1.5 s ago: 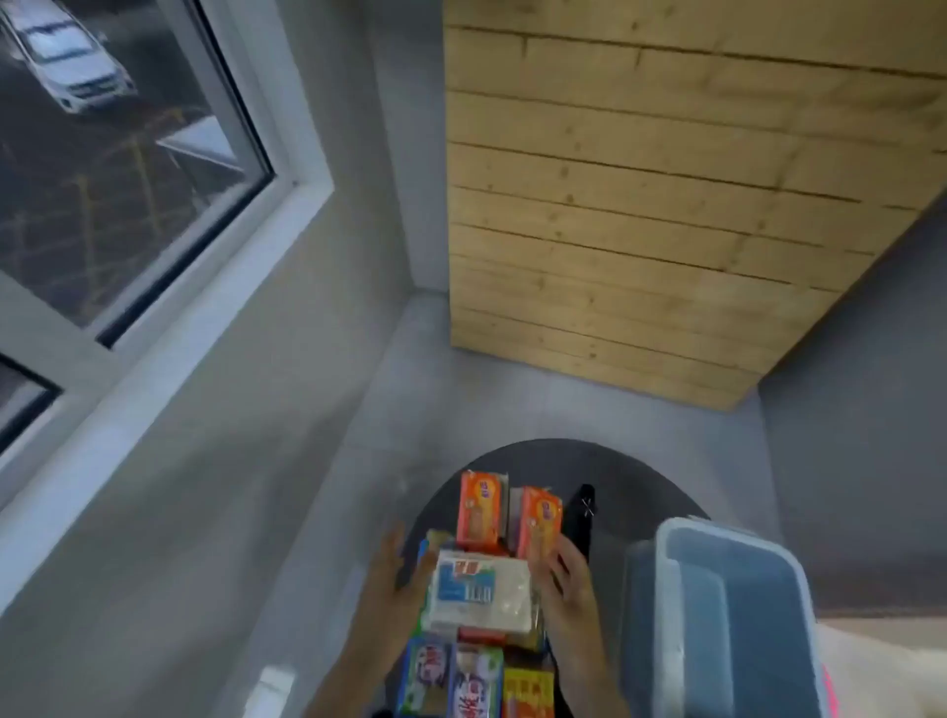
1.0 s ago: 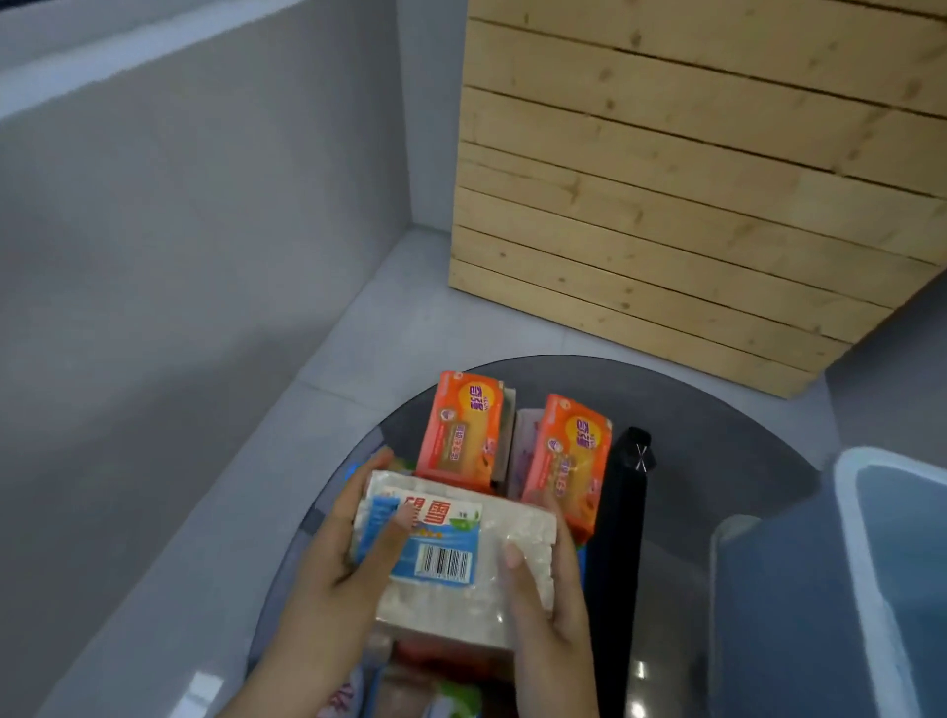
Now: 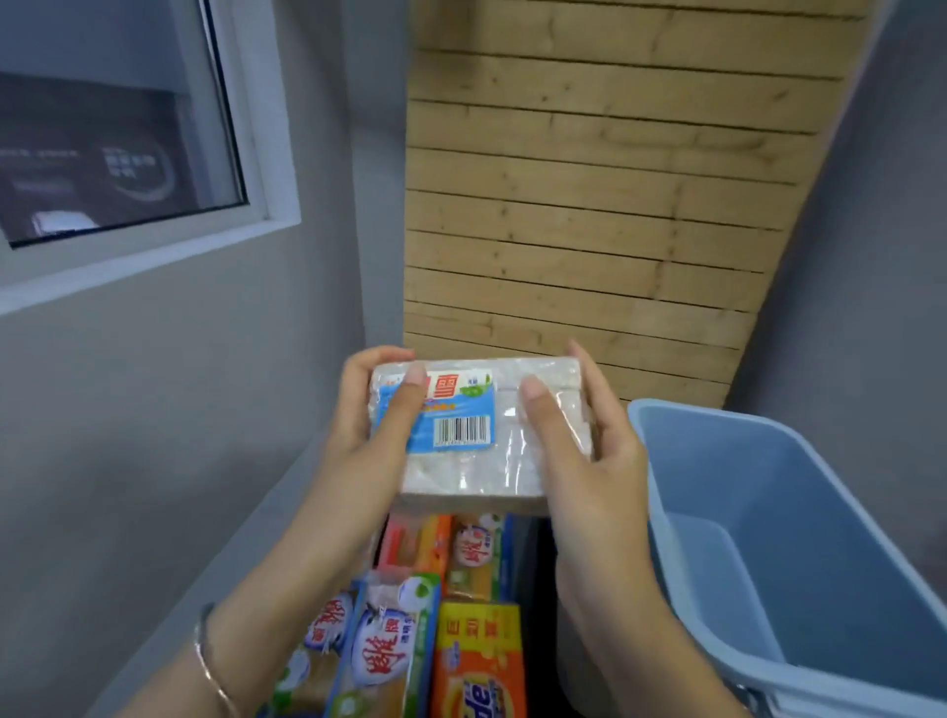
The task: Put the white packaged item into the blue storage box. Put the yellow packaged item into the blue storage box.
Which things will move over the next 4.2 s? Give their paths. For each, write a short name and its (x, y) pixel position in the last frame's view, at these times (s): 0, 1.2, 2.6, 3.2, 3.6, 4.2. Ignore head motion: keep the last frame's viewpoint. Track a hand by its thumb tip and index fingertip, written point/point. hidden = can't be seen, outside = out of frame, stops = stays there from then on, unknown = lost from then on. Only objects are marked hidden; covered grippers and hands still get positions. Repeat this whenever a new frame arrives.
white soap pack with blue barcode label: (479, 429) (698, 512) (685, 523) (723, 537) stops
yellow-orange Tide soap pack: (479, 666) (479, 666) (479, 666) (479, 666) (479, 666) (474, 706)
left hand: (421, 368)/(423, 355) (665, 458)/(664, 438) (663, 459)/(658, 437) (580, 450)/(571, 442) (418, 557)/(415, 522) (422, 633)/(397, 550)
right hand: (520, 383)/(561, 333) (713, 466)/(729, 481) (664, 564)/(662, 496) (669, 458)/(665, 431) (461, 603)/(473, 552) (439, 661)/(474, 596)

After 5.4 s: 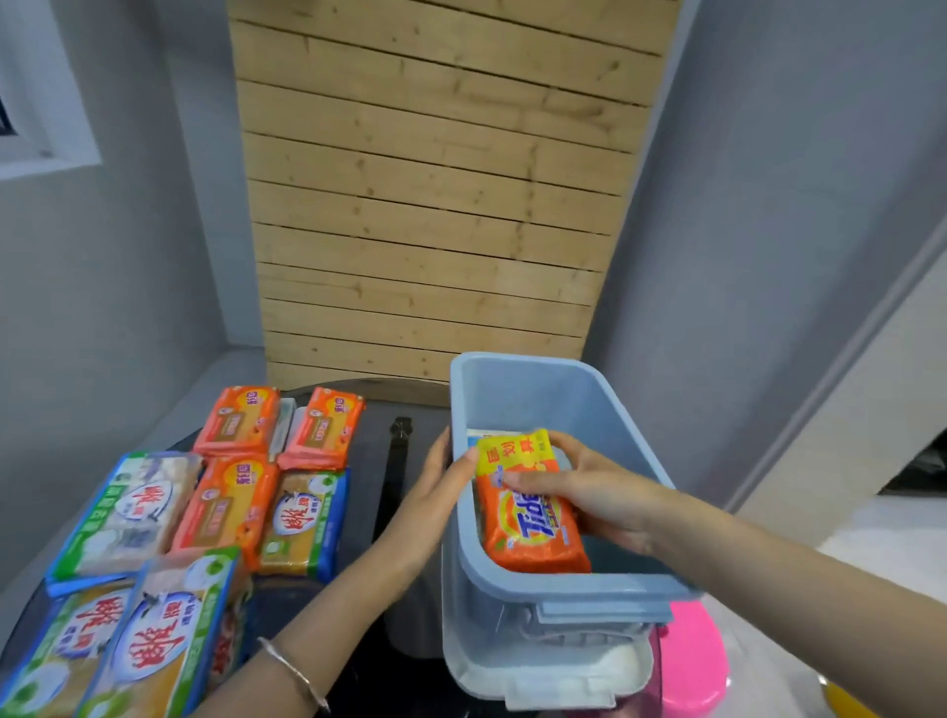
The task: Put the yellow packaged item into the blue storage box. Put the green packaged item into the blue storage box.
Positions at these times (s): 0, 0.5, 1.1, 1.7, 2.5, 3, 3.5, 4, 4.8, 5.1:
yellow-orange Tide soap pack: (527, 503) (507, 536) stops
thick green-and-blue soap pack: (166, 637) (166, 637) (166, 637) (166, 637) (191, 632) (363, 404) (568, 421) (591, 498) (579, 545) (572, 535)
left hand: (482, 447)/(479, 416) (474, 463)/(485, 448) (473, 454)/(489, 437) (221, 502)/(235, 473) (152, 634)/(167, 579) (357, 423)/(318, 309) (592, 381)/(584, 375) (614, 462)/(591, 474) (587, 516)/(564, 524) (568, 454)/(573, 441)
right hand: (499, 485)/(516, 440) (477, 538)/(486, 537) (485, 547)/(493, 539) (355, 475)/(356, 456) (170, 656)/(188, 598) (378, 435)/(417, 340) (607, 423)/(606, 370) (638, 419)/(614, 413) (633, 425)/(613, 411) (653, 413)/(643, 391)

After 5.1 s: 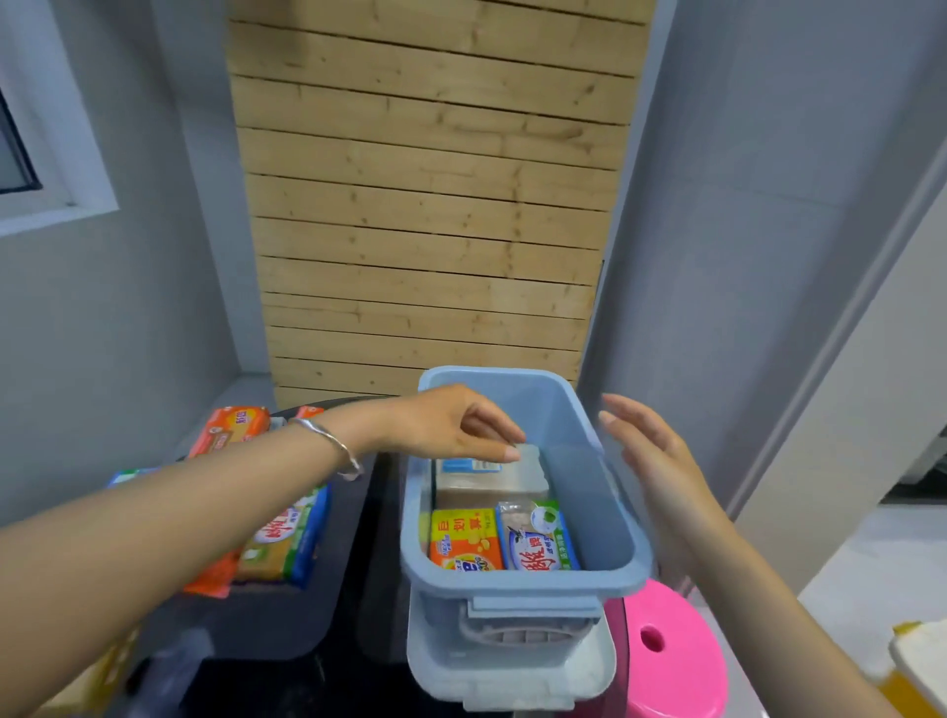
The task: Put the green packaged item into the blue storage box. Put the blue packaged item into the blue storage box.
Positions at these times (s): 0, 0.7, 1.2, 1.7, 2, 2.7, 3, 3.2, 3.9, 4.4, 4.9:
pale soap pack with green stripe: (130, 478) (130, 478) (136, 518) (131, 450) (291, 379) (504, 426) (500, 478) (491, 488) (469, 493) (459, 492) (507, 501)
left hand: (514, 457)/(524, 445) (107, 515)/(127, 475) (65, 543)/(91, 524) (41, 477)/(53, 451) (215, 407)/(224, 385) (432, 410)/(427, 393) (431, 420)/(434, 405) (431, 423)/(435, 407) (430, 430)/(436, 416) (397, 428)/(401, 410) (176, 455)/(188, 445)
right hand: (596, 416)/(590, 395) (198, 516)/(195, 503) (93, 568)/(111, 553) (111, 468)/(100, 479) (277, 386)/(261, 390) (509, 427)/(505, 419) (499, 473)/(494, 464) (496, 489)/(491, 480) (472, 487)/(452, 479) (465, 489)/(448, 475) (273, 447)/(267, 441)

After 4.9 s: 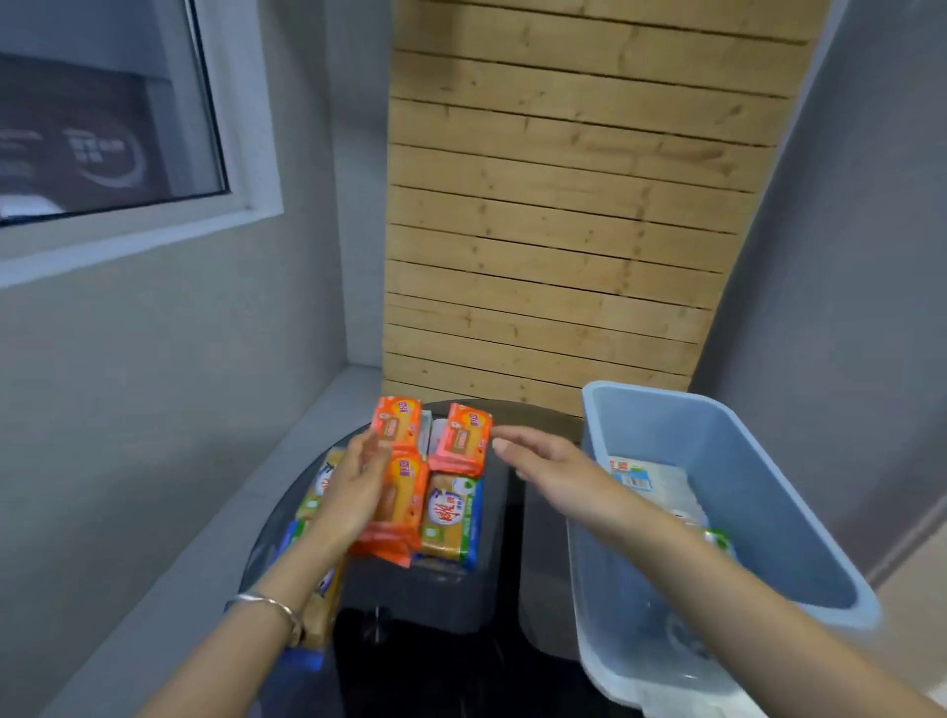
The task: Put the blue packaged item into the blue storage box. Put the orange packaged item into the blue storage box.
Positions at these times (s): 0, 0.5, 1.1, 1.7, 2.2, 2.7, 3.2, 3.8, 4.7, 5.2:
yellow soap bar with blue-green edge: (450, 517) (450, 517) (449, 513) (461, 516) (582, 425) (663, 524) (653, 540) stops
yellow soap bar with blue-green edge: (324, 481) (324, 481) (339, 484) (334, 465) (428, 418) (545, 441) (619, 441) (732, 534) (727, 555) (727, 555)
left hand: (390, 435)/(388, 428) (359, 487)/(347, 471) (345, 498)/(333, 496) (338, 465)/(311, 456) (441, 429)/(430, 414) (564, 439)/(538, 418) (633, 411)/(609, 397) (751, 491)/(708, 494) (679, 441)/(674, 436) (375, 476)/(364, 469)
right hand: (493, 440)/(476, 434) (433, 489)/(457, 480) (441, 516)/(461, 495) (454, 521)/(480, 504) (594, 440)/(616, 362) (667, 524)/(670, 487) (670, 499)/(665, 482) (767, 453)/(758, 443) (772, 444)/(768, 426) (430, 509)/(420, 505)

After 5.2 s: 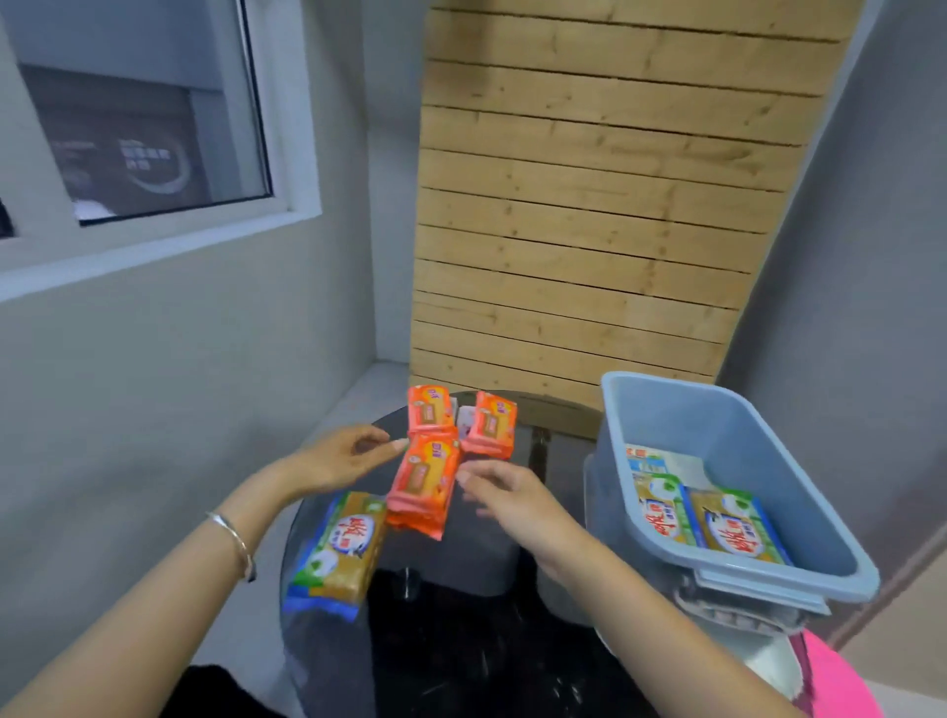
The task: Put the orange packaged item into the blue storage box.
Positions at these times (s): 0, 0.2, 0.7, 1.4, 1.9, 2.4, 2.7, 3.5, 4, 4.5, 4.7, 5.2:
long yellow soap pack with blue edges: (340, 551) (340, 551) (326, 495) (492, 439) (499, 430) (719, 376) (789, 456) (749, 515) stops
orange soap pack: (423, 475) (423, 475) (423, 475) (423, 470) (392, 442) (592, 374) (687, 430) (666, 506) stops
orange soap pack: hidden hidden hidden (424, 486) (424, 486) (424, 486) (424, 486) (424, 486) (424, 486) (424, 486) (424, 486) (432, 467)
left hand: (408, 447)/(397, 443) (359, 484)/(349, 511) (329, 471)/(321, 457) (442, 463)/(423, 476) (403, 430)/(393, 445) (589, 346)/(576, 328) (696, 403)/(683, 372) (693, 476)/(664, 471) (666, 444)/(661, 425) (442, 445)/(442, 433) (418, 476)/(405, 474) (423, 459)/(411, 457)
right hand: (457, 475)/(448, 473) (386, 537)/(383, 544) (330, 505)/(335, 491) (495, 420)/(520, 415) (505, 412)/(519, 414) (723, 356)/(739, 321) (788, 429)/(795, 405) (741, 486)/(732, 475) (733, 462)/(718, 427) (453, 464)/(448, 446) (437, 484)/(439, 476) (439, 482)/(443, 463)

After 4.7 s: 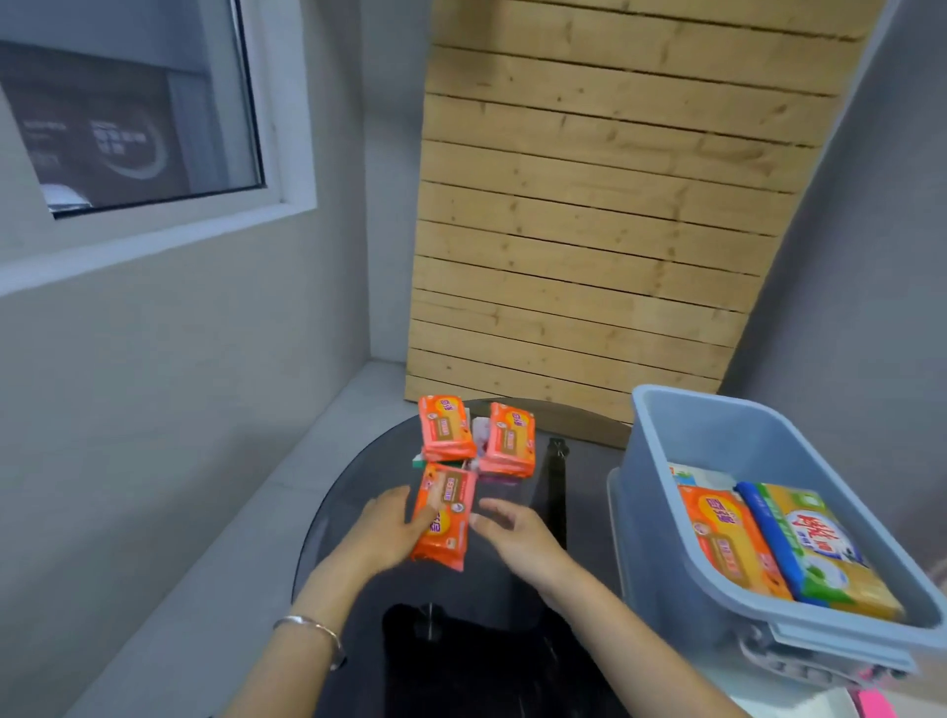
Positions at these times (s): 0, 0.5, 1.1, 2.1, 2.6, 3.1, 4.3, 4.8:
orange soap pack: (444, 514) (457, 492) (523, 407) (602, 306) (752, 363) (739, 390) (694, 452) (689, 451)
orange soap pack: (509, 438) (509, 438) (509, 438) (609, 353) (745, 408) (738, 422) (693, 483) (689, 480)
left hand: (440, 500)/(421, 495) (445, 483)/(431, 479) (514, 402)/(515, 400) (578, 308)/(592, 300) (721, 349)/(687, 322) (732, 372)/(698, 338) (665, 399)/(641, 376) (664, 401)/(639, 375)
right hand: (465, 512)/(463, 501) (466, 510)/(467, 486) (525, 412)/(524, 409) (614, 319)/(634, 280) (767, 407)/(727, 327) (773, 360)/(735, 353) (690, 436)/(700, 457) (678, 448)/(694, 454)

